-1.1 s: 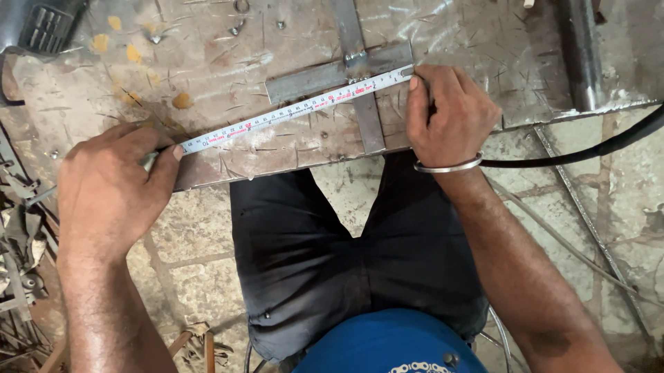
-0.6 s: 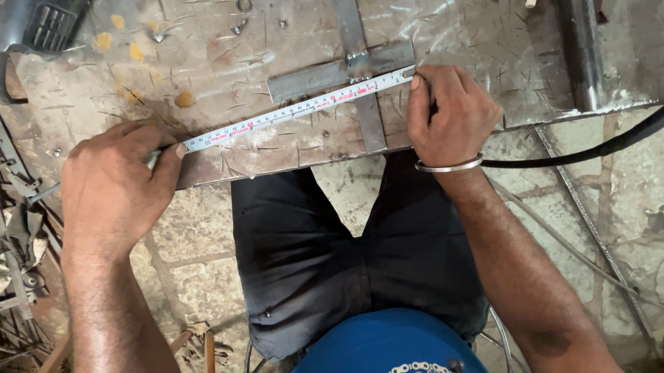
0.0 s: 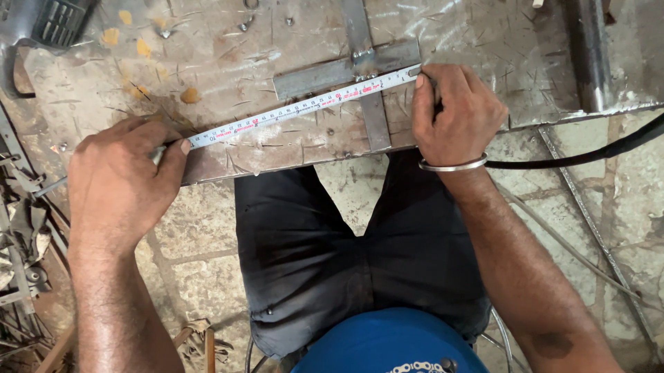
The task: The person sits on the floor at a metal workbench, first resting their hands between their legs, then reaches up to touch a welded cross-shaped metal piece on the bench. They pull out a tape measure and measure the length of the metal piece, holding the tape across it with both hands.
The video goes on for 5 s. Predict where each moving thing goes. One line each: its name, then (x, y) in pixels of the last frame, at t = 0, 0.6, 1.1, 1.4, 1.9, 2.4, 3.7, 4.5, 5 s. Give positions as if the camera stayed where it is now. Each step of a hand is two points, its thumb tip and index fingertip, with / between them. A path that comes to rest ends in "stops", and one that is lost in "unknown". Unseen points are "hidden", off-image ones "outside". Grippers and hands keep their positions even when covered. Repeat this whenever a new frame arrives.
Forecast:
left hand: (183, 144)/(171, 139) (184, 143)/(172, 137) (185, 142)/(174, 136) (186, 141)/(173, 137) (184, 139)/(171, 137) (182, 141)/(167, 134) (172, 131)/(164, 115) (172, 130)/(160, 125) (171, 132)/(158, 123)

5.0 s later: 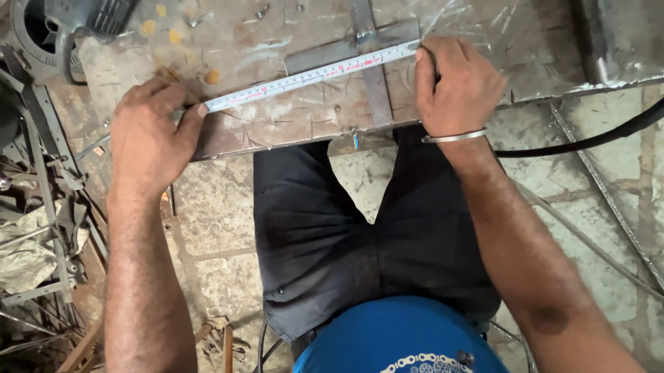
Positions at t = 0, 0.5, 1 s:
tape measure with white blade: (306, 78) (300, 86) (645, 118)
left hand: (200, 110)/(190, 102) (202, 120)/(190, 115) (472, 169)/(471, 165)
right hand: (424, 54)/(427, 49) (408, 55)/(413, 48) (521, 193)/(510, 170)

